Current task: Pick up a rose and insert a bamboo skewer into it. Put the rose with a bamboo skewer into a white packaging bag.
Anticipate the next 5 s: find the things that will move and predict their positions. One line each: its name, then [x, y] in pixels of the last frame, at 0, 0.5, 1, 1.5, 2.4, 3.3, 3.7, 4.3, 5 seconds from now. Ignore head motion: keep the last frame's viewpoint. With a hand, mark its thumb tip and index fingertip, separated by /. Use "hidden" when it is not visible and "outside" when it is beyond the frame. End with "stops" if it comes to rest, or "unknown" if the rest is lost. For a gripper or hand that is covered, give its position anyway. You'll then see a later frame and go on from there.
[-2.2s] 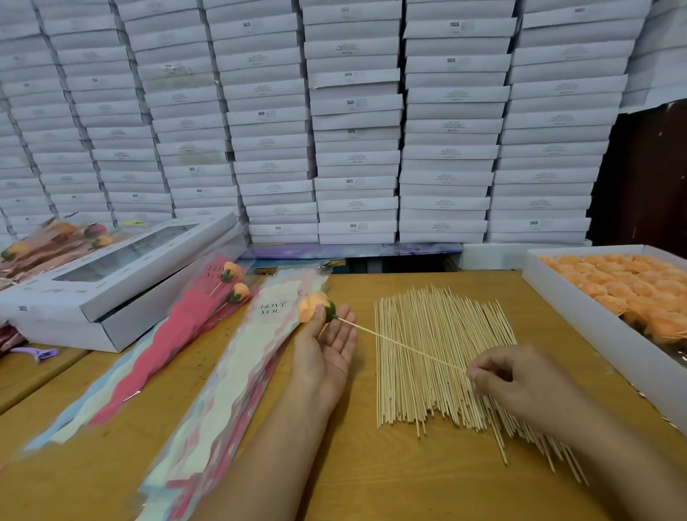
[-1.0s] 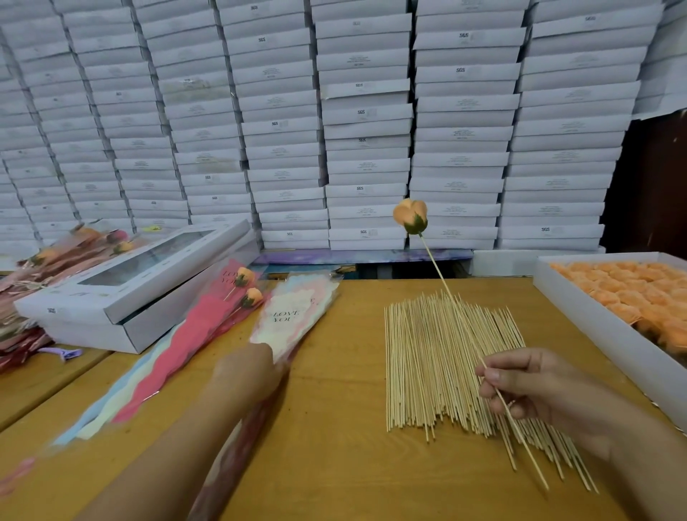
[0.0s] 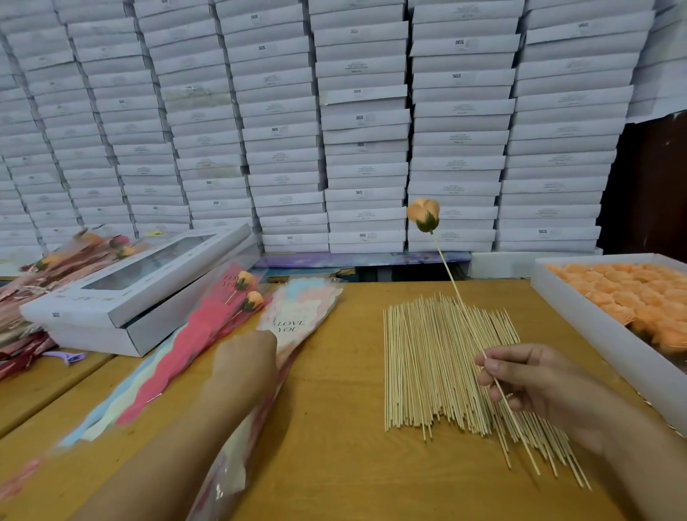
orange rose head: [424, 215] [431, 217] [395, 271] [406, 222] [426, 220] [392, 227] [395, 220] [428, 205] [463, 147]
bamboo skewer: [483, 352] [482, 357] [476, 384] [474, 360] [475, 357] [462, 364] [462, 356] [475, 340] [461, 271]
white LOVE YOU packaging bag: [278, 342] [412, 372] [459, 433] [458, 444] [444, 449] [429, 458] [430, 462] [417, 460] [417, 462]
left hand: [260, 348]/[265, 356] [420, 408]/[425, 406] outside [418, 335]/[410, 400] [428, 361]/[440, 368] [415, 363]/[426, 373] [425, 365]/[428, 372] [439, 386]/[423, 367] [440, 384]/[424, 370]
right hand: [486, 374]/[470, 365] [479, 376]/[465, 366] [473, 397]/[464, 395] [475, 382]/[460, 376] [473, 374]/[460, 369] [465, 384]/[454, 381] [467, 379]/[454, 376] [473, 360]/[462, 358] [455, 292]/[451, 288]

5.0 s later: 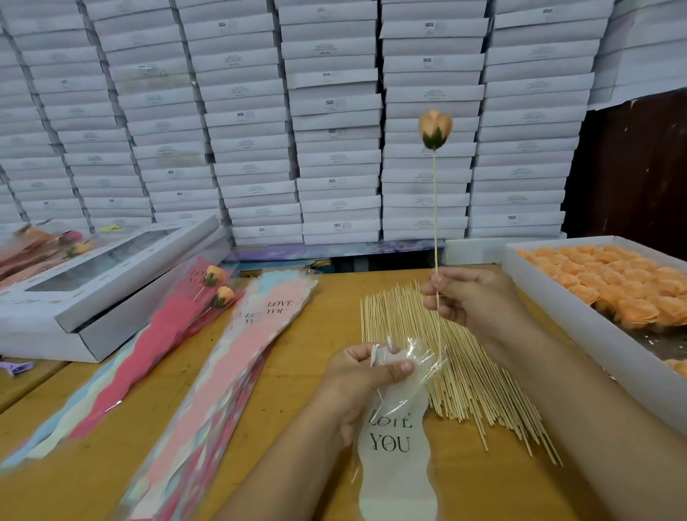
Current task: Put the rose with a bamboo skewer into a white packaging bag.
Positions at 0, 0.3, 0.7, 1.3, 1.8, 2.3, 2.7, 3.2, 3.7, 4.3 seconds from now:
orange rose head: [435, 129] [436, 137] [424, 152] [418, 175] [418, 189] [398, 214] [419, 224] [421, 262] [414, 301] [411, 337]
bamboo skewer: [436, 258] [436, 265] [428, 284] [413, 305] [412, 317] [408, 358] [419, 372] [422, 401] [418, 425] [416, 442]
white LOVE YOU packaging bag: [395, 457] [397, 459] [403, 456] [409, 460] [411, 459] [412, 456] [415, 460] [415, 463] [412, 465] [407, 461]
left hand: [417, 374]/[401, 360] [414, 369]/[399, 357] [401, 346]/[398, 360] [421, 379]/[411, 361] [419, 371]/[416, 366] [419, 365]/[417, 353] [427, 379]/[419, 365] [425, 382]/[415, 371] [425, 379]/[407, 363] [423, 362]/[421, 359]
right hand: [430, 279]/[426, 275] [431, 291]/[426, 287] [421, 302]/[416, 298] [404, 315]/[401, 318] [402, 319]/[398, 323] [396, 320]/[387, 329] [414, 281]/[405, 291] [410, 287]/[406, 298] [408, 293]/[414, 270] [417, 325]/[408, 318]

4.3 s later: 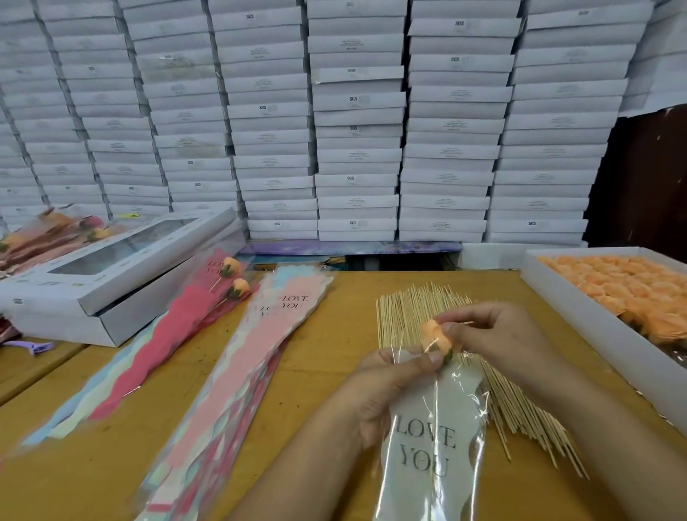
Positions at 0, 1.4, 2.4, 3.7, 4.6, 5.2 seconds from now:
orange rose head: [436, 338] [434, 397] [455, 303] [493, 258] [415, 194] [209, 265]
bamboo skewer: [438, 446] [445, 476] [455, 407] [470, 368] [358, 270] [160, 332]
white LOVE YOU packaging bag: [429, 464] [431, 455] [444, 412] [463, 368] [355, 267] [160, 327]
left hand: [449, 365]/[446, 361] [394, 322]/[410, 318] [461, 387]/[457, 386] [476, 414]/[477, 411] [325, 315]/[333, 315] [136, 372]/[128, 372]
right hand: [441, 327]/[433, 320] [439, 336]/[438, 316] [453, 364]/[445, 364] [464, 352]/[455, 350] [494, 328]/[476, 328] [490, 332]/[471, 333]

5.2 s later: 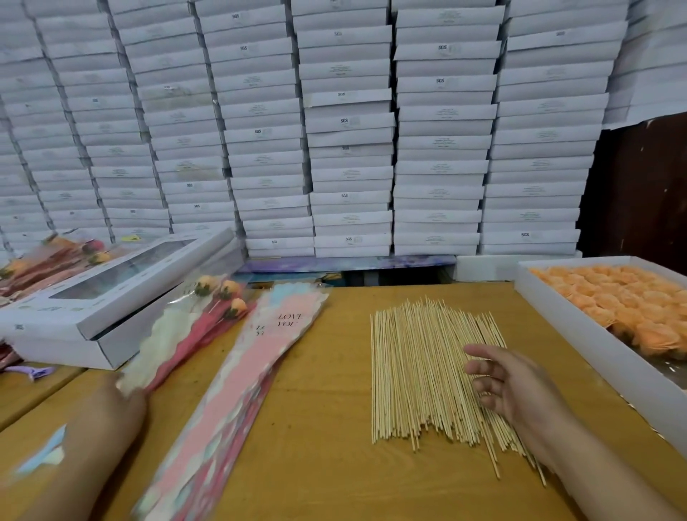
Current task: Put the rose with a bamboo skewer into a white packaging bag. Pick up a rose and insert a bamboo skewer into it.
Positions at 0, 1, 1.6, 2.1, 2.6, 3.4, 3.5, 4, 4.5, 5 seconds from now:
white LOVE YOU packaging bag: [157, 349] [144, 369] stops
orange rose head: hidden hidden hidden hidden hidden hidden hidden [401, 368] [358, 344] [334, 332]
bamboo skewer: hidden hidden hidden hidden hidden hidden hidden hidden [462, 387] [488, 359]
left hand: [132, 395]/[124, 395] [381, 351]/[371, 325] [406, 382]/[403, 363] unknown
right hand: [478, 347]/[460, 348] [481, 354]/[465, 351] [598, 302]/[580, 284] unknown

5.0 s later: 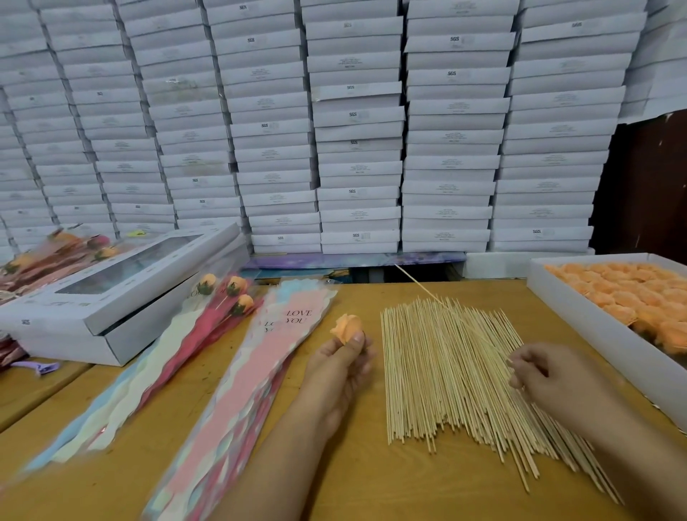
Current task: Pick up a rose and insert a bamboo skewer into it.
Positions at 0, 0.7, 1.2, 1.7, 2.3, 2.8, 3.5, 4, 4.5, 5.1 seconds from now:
orange rose head: [347, 329] [321, 329] [325, 331] [325, 332] stops
bamboo skewer: [507, 358] [475, 378] stops
left hand: [364, 337]/[368, 335] [331, 324]/[341, 327] [335, 326]/[346, 328] stops
right hand: [513, 362]/[508, 380] [502, 388]/[492, 386] stops

